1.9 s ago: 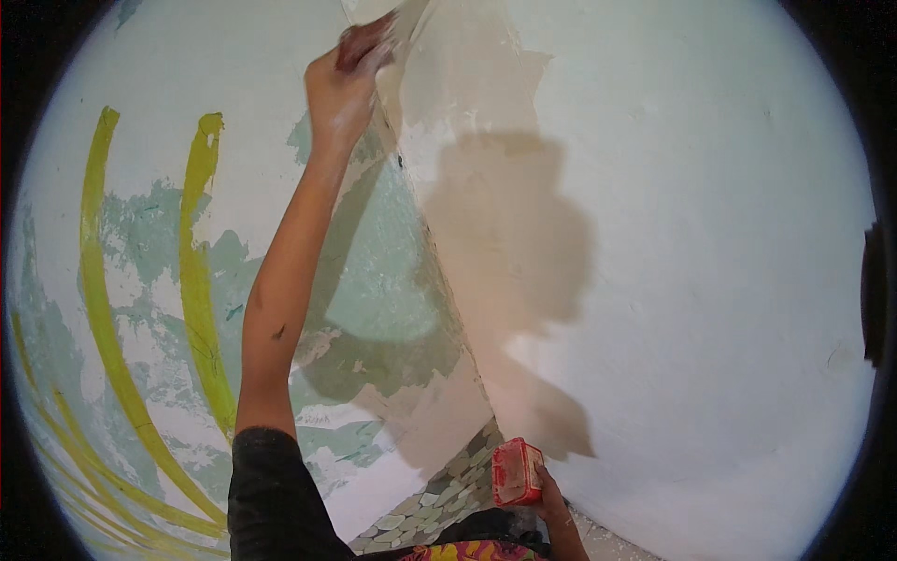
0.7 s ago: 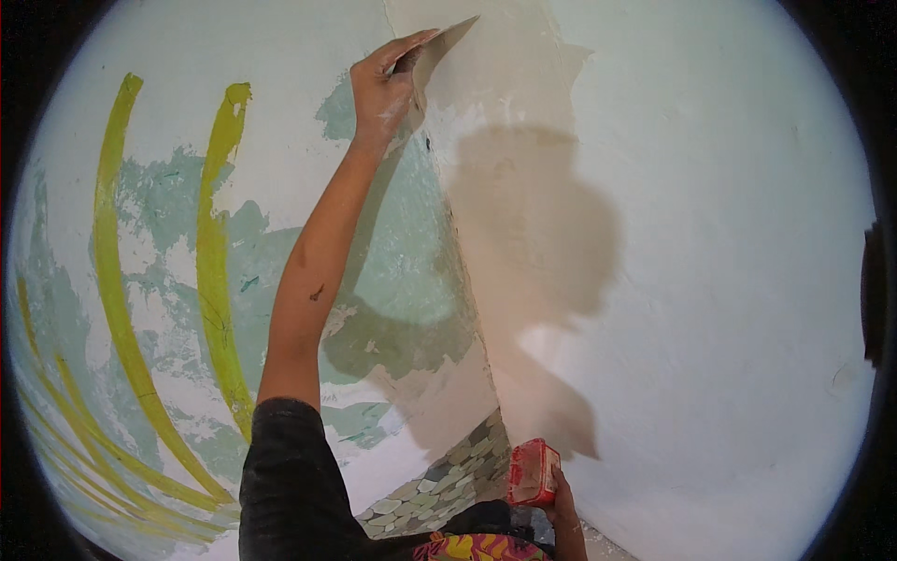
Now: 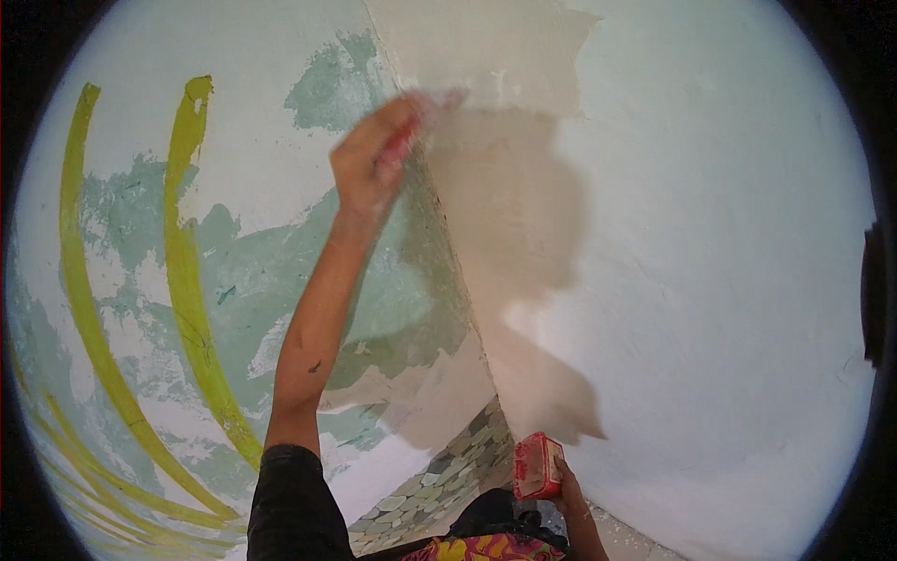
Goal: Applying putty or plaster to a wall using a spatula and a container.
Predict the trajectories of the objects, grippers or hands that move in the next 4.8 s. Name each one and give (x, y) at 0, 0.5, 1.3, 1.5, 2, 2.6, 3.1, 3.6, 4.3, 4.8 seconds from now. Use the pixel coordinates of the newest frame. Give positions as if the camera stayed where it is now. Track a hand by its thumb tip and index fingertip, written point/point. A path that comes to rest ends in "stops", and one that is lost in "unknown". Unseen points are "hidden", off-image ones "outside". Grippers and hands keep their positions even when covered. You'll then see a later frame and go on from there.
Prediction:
red plastic putty spatula: (418, 123) (477, 123) (454, 110) (473, 80) (448, 7) outside (499, 49) (488, 78) (509, 51) (532, 223)
red rectangular putty container: (537, 467) (544, 473) (540, 466) (542, 467) (541, 463) (553, 466) (562, 469) (561, 473) stops
left hand: (413, 133)/(415, 104) (476, 139)/(479, 108) (441, 129)/(457, 95) (452, 110)/(472, 73) (441, 28)/outside (404, 7)/outside (440, 84)/(497, 40) (476, 104)/(503, 72) (477, 89)/(515, 39) (497, 224)/(531, 196)
right hand: (560, 458)/(543, 455) (565, 465)/(550, 461) (564, 458)/(547, 455) (567, 459)/(549, 455) (565, 454)/(548, 450) (576, 456)/(560, 452) (588, 462)/(569, 457) (589, 470)/(570, 463) (590, 479)/(572, 471) (584, 473)/(566, 467)

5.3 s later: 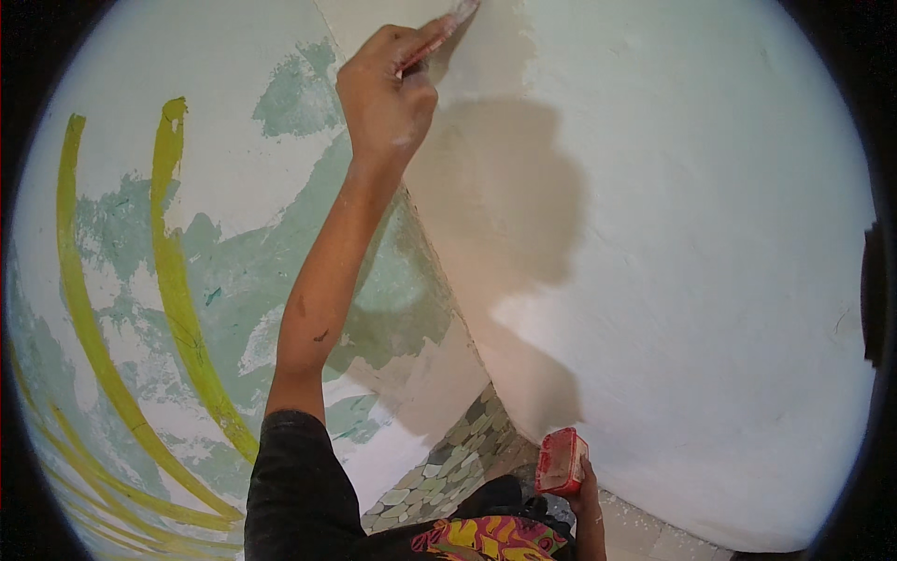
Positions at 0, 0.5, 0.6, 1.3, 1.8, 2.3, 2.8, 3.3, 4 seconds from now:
red plastic putty spatula: (440, 35) (497, 136) (487, 168) (362, 145) (384, 130) (409, 124) (433, 126) (440, 147) (451, 129)
left hand: (409, 64)/(437, 23) (485, 157)/(505, 133) (481, 180)/(490, 155) (374, 142)/(383, 137) (398, 128)/(405, 128) (425, 128)/(409, 114) (439, 127)/(451, 133) (441, 137)/(442, 126) (449, 124)/(444, 114)
right hand: (586, 457)/(569, 452) (577, 452)/(560, 449) (572, 452)/(556, 449) (600, 458)/(577, 452) (599, 454)/(578, 448) (599, 444)/(580, 439) (595, 446)/(574, 442) stops

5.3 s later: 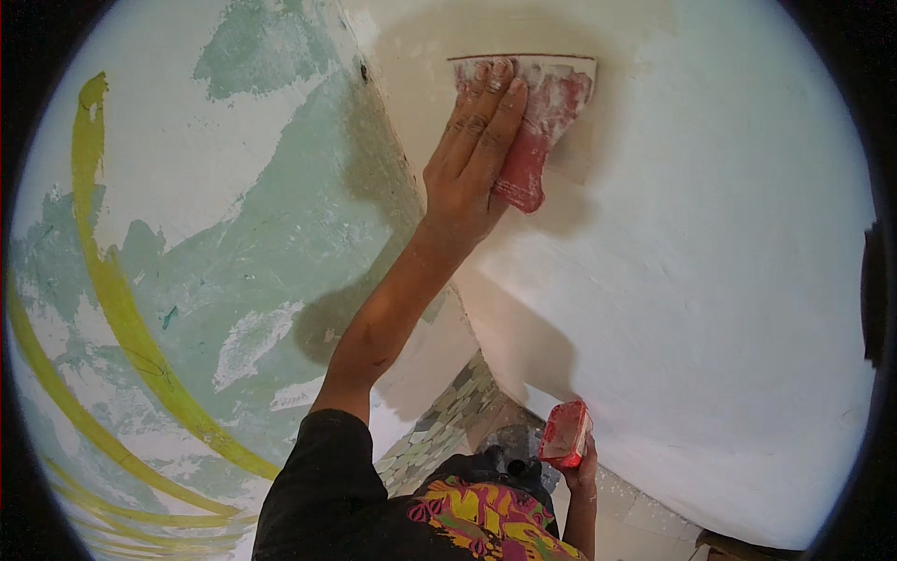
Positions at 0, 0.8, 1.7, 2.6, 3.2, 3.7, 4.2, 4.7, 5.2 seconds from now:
red plastic putty spatula: (530, 119) (410, 58) (446, 74) (526, 121) (527, 185) (527, 70) (509, 99) (550, 153) (536, 112)
red rectangular putty container: (565, 433) hidden (545, 423) (540, 429) (539, 424) (535, 431) (538, 431) (540, 446) (540, 438)
left hand: (536, 139)/(525, 85) (397, 77)/(409, 37) (417, 117)/(430, 68) (529, 169)/(567, 113) (479, 193)/(540, 145) (484, 109)/(550, 52) (473, 139)/(540, 90) (506, 167)/(577, 143) (499, 129)/(556, 95)

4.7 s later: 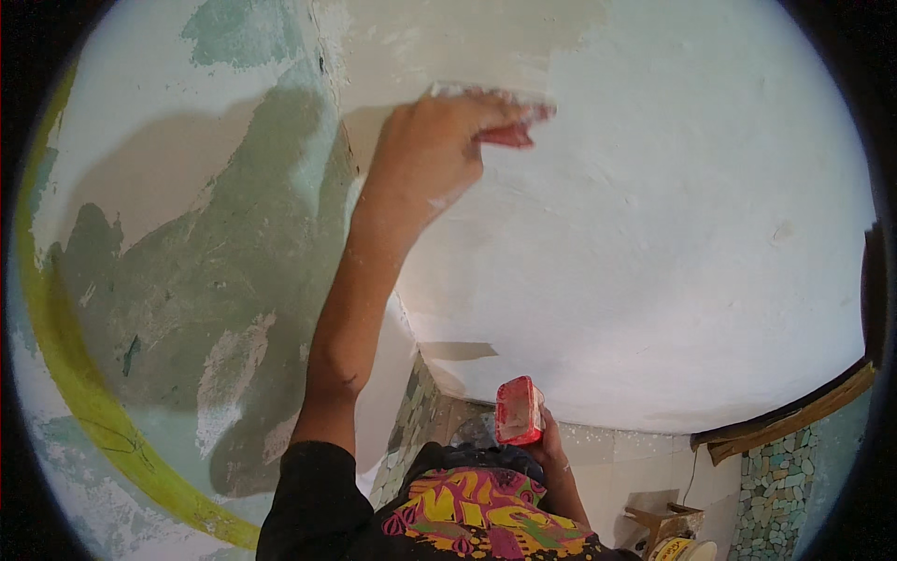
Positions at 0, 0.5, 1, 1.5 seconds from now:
red plastic putty spatula: (502, 115) (488, 87) (475, 160) (486, 160)
left hand: (465, 132)/(521, 104) (455, 105)/(506, 73) (440, 157)/(490, 126) (442, 177)/(496, 146)

